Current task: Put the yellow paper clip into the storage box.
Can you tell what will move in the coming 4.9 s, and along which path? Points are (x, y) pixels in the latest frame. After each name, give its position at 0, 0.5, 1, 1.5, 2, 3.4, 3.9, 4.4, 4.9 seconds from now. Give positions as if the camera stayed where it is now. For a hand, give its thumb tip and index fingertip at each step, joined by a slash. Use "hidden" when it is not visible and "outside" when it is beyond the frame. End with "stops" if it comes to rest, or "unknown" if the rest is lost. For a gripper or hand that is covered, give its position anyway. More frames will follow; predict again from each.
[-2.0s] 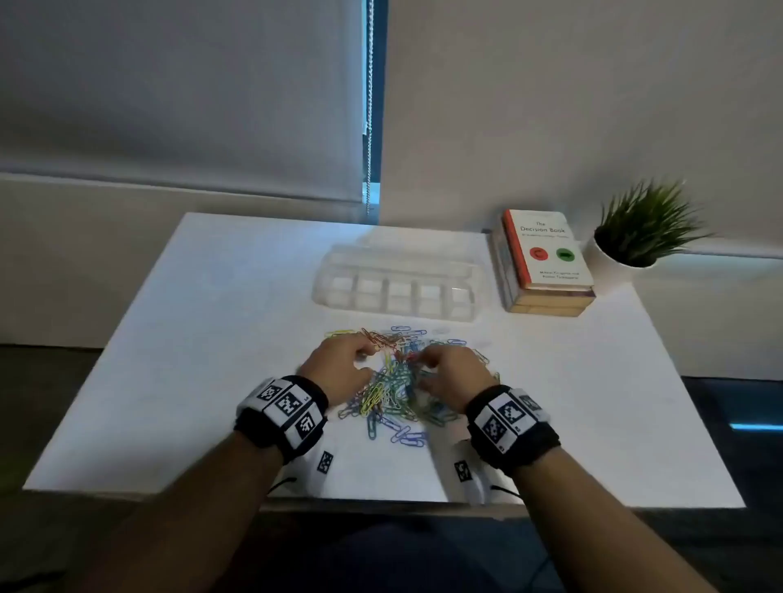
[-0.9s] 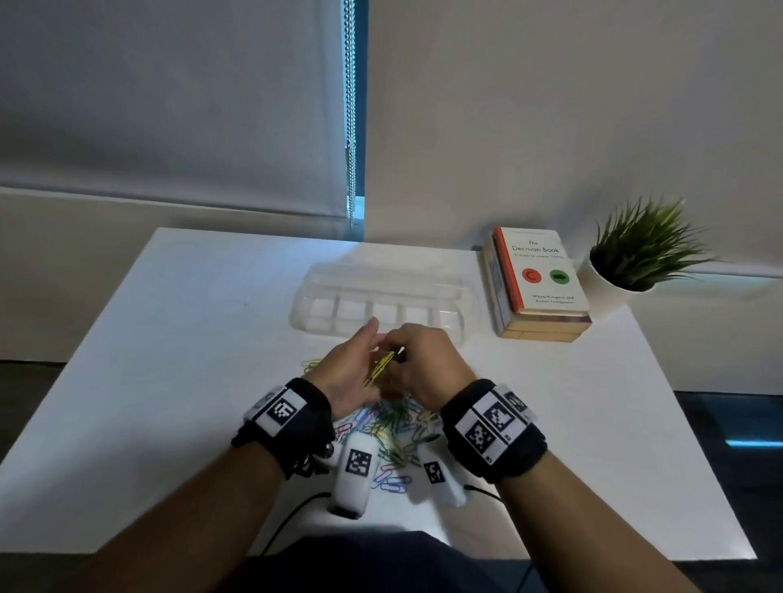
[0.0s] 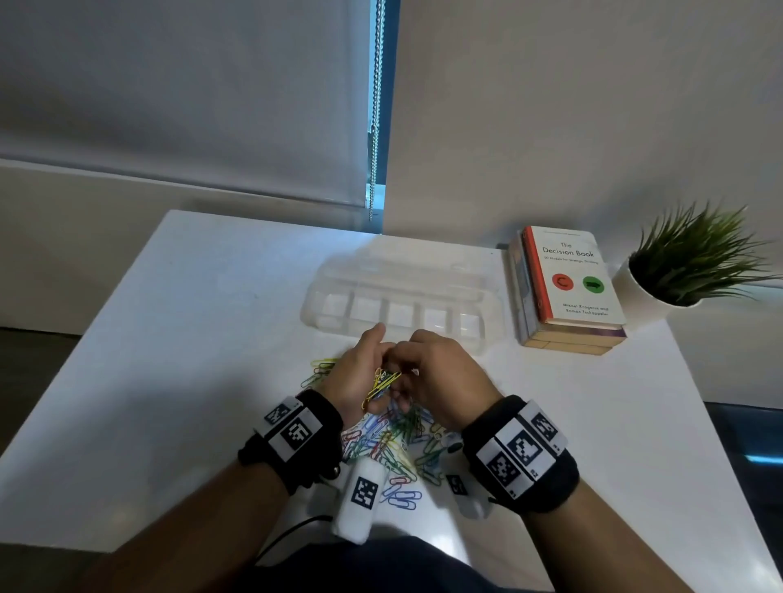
bunch of mostly green and yellow paper clips: (382, 384) (363, 364) (342, 348) (344, 334) (331, 339) (344, 324) (346, 320) (350, 320) (354, 311)
yellow paper clip: hidden (391, 346) (370, 301) (367, 307) (363, 313) stops
yellow paper clip: hidden hidden hidden hidden hidden (394, 319) (382, 325) (385, 308) (386, 333)
blue paper clip: hidden hidden hidden hidden hidden (378, 327) (382, 324) (389, 305) (384, 341)
left hand: (383, 324)/(413, 369) (363, 337)/(383, 350) (328, 318)/(359, 328) (345, 312)/(352, 310) (323, 314)/(339, 316) (369, 325)/(370, 328) (370, 320)/(374, 319) (376, 318)/(379, 325) (386, 316)/(381, 331)
right hand: (407, 380)/(387, 375) (408, 341)/(413, 345) (376, 295)/(371, 294) (356, 365)/(355, 355) (393, 292)/(391, 293) (404, 307)/(395, 302) (393, 331)/(388, 321) (400, 307)/(400, 311) (399, 329)/(399, 336)

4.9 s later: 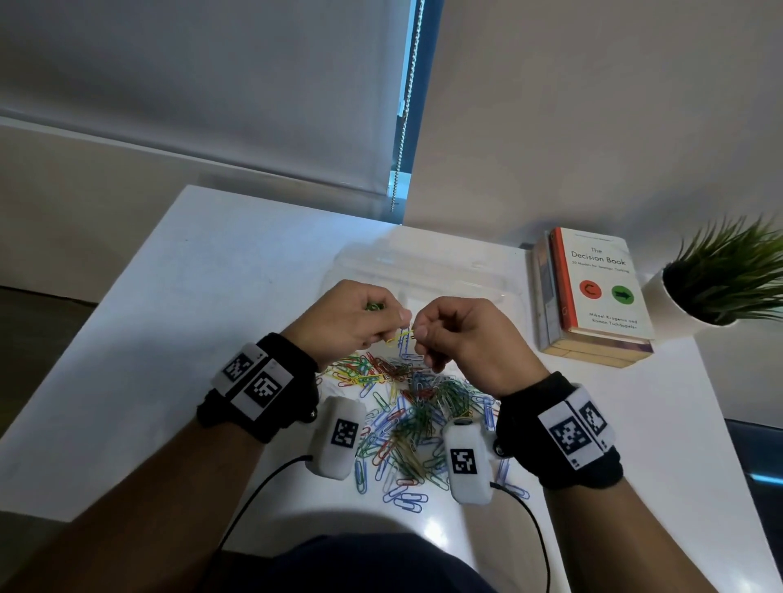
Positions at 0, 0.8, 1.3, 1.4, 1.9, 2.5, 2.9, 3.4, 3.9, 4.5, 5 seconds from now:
bunch of mostly green and yellow paper clips: (373, 307) hidden hidden hidden hidden hidden (340, 297) (352, 303) (361, 315) (371, 330) (395, 323)
yellow paper clip: (405, 333) (413, 329) (419, 328) (416, 328) (418, 343) (458, 327) (418, 299) (401, 304) (382, 309) hidden hidden
blue paper clip: (403, 341) (407, 328) hidden hidden hidden (396, 321) (376, 308) (381, 310) (424, 303) (424, 310) (424, 310)
left hand: (406, 315)/(400, 330) (400, 305)/(399, 327) (409, 318)/(404, 344) (406, 323)/(401, 345) (408, 328)/(399, 352) (382, 297)/(384, 318) (362, 288)/(365, 307) (369, 293)/(376, 311) (361, 307)/(369, 293) (380, 300)/(393, 305) (368, 261)/(426, 295)
right hand: (419, 329)/(420, 337) (425, 322)/(421, 330) (424, 313)/(421, 322) (420, 314)/(420, 316) (425, 335)/(421, 339) (471, 324)/(471, 318) (434, 292)/(430, 291) (384, 316)/(389, 313) (432, 301)/(429, 305) (434, 298)/(432, 306) (471, 309)/(465, 311)

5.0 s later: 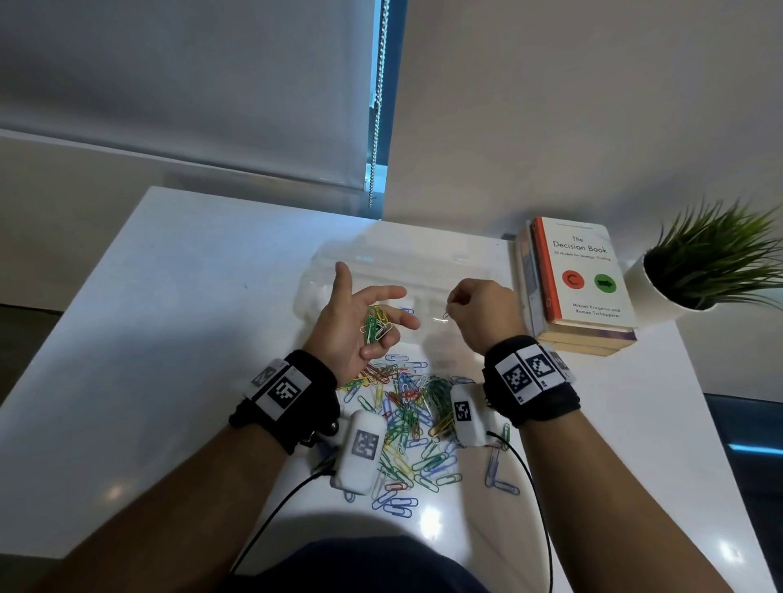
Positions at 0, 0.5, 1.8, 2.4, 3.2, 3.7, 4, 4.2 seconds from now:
bunch of mostly green and yellow paper clips: (376, 325) (379, 340) (336, 323) (356, 335) hidden hidden hidden (374, 328)
white paper clip: hidden hidden hidden hidden (407, 310) (440, 294) (483, 316) (484, 317)
left hand: (344, 262)/(407, 294) (347, 267)/(403, 275) (296, 262)/(356, 282) (330, 270)/(384, 302) (401, 313)/(404, 319) (395, 314)/(403, 313) (399, 309)/(410, 307) (383, 305)/(399, 306)
right hand: (454, 305)/(448, 308) (387, 330)/(384, 320) (369, 281)/(364, 279) (372, 337)/(370, 340) (410, 311)/(411, 308) (450, 296)/(451, 293) (497, 303)/(496, 300) (497, 307)/(493, 305)

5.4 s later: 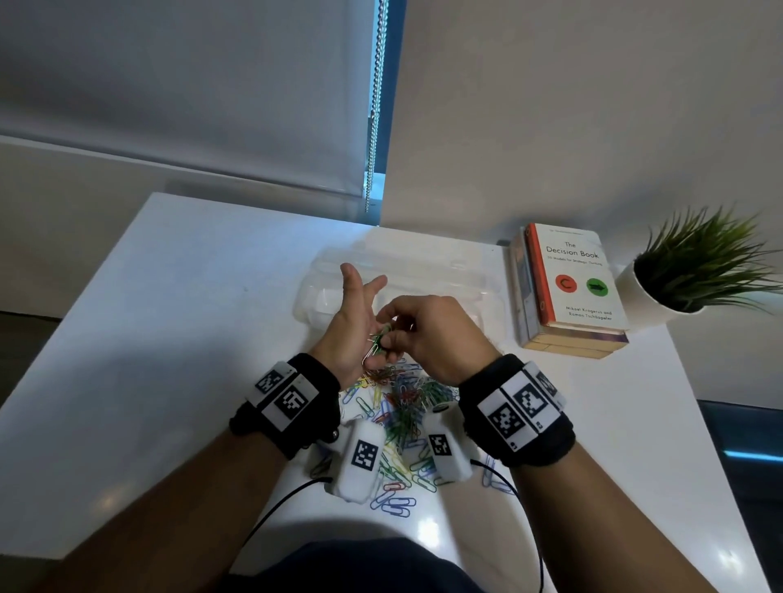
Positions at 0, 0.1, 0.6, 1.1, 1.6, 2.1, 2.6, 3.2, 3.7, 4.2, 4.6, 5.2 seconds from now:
green paper clips: hidden hidden hidden (404, 325) (457, 284) (471, 292) (485, 316) (473, 327) (481, 327) (469, 336) stops
left hand: (345, 264)/(390, 275) (347, 263)/(388, 273) (358, 270)/(408, 299) (387, 318)/(384, 328) (364, 297)/(367, 301) (348, 288)/(354, 294) (394, 305)/(398, 307) (381, 303)/(383, 307) (390, 300)/(391, 304) (384, 289)/(388, 295) (393, 298)/(394, 307) (333, 331)/(346, 299)
right hand: (390, 334)/(378, 327) (390, 340)/(383, 340) (393, 351)/(392, 352) (414, 323)/(415, 323) (469, 289)/(472, 290) (482, 292)/(482, 294) (497, 314)/(497, 315) (489, 319)/(483, 323) (498, 317)/(492, 320) (494, 314)/(487, 308) (411, 311)/(413, 306) (466, 305)/(470, 304)

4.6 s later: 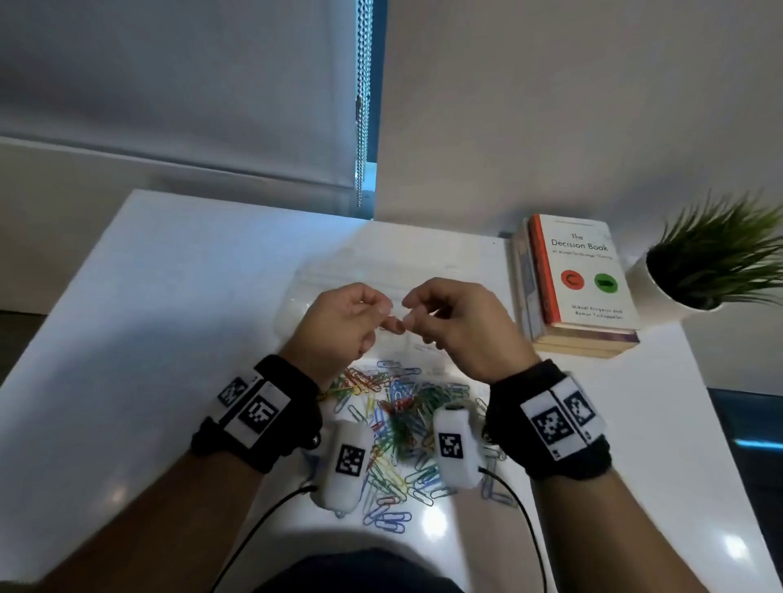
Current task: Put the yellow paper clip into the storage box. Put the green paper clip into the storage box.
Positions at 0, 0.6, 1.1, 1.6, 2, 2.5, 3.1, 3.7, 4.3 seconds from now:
bunch of white, blue and green paper clips: hidden hidden hidden hidden hidden hidden (418, 402) (394, 408) (334, 368)
left hand: (383, 303)/(385, 313) (321, 339)/(333, 305) (305, 262)/(352, 287) (331, 272)/(361, 296) (299, 305)/(309, 310) (328, 395)/(330, 402) (346, 390)/(349, 400) (399, 362)/(417, 380) (340, 339)/(367, 347)
right hand: (402, 317)/(404, 312) (463, 307)/(467, 307) (403, 308)/(401, 297) (411, 319)/(412, 320) (429, 323)/(434, 317) (401, 433)/(393, 380) (431, 385)/(416, 379) (409, 412)/(378, 389) (344, 365)/(356, 353)

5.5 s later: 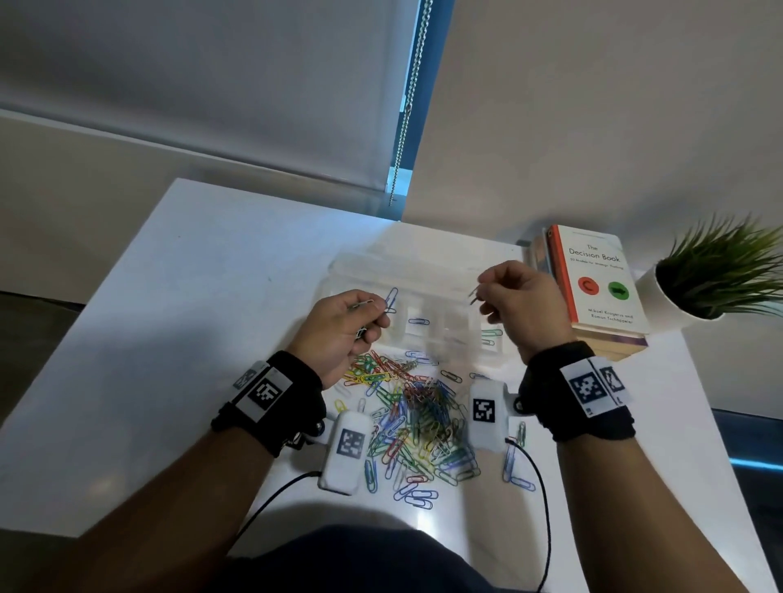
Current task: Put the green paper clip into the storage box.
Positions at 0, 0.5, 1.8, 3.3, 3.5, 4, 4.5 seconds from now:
bunch of white, blue and green paper clips: (363, 318) (376, 322) (359, 297) (405, 330) (404, 338) (396, 334) (395, 339)
blue paper clip: (391, 297) (407, 303) (429, 307) hidden hidden hidden hidden
left hand: (379, 307)/(383, 311) (395, 310)/(397, 314) (378, 299)/(381, 305) (374, 265)/(436, 316) (378, 268)/(439, 316) (366, 270)/(429, 313) (368, 272)/(428, 310)
right hand: (483, 292)/(481, 287) (457, 296)/(455, 289) (432, 299)/(436, 301) (459, 307)/(458, 303) (412, 319)/(415, 316) (425, 314)/(431, 317) (403, 344)/(388, 330)

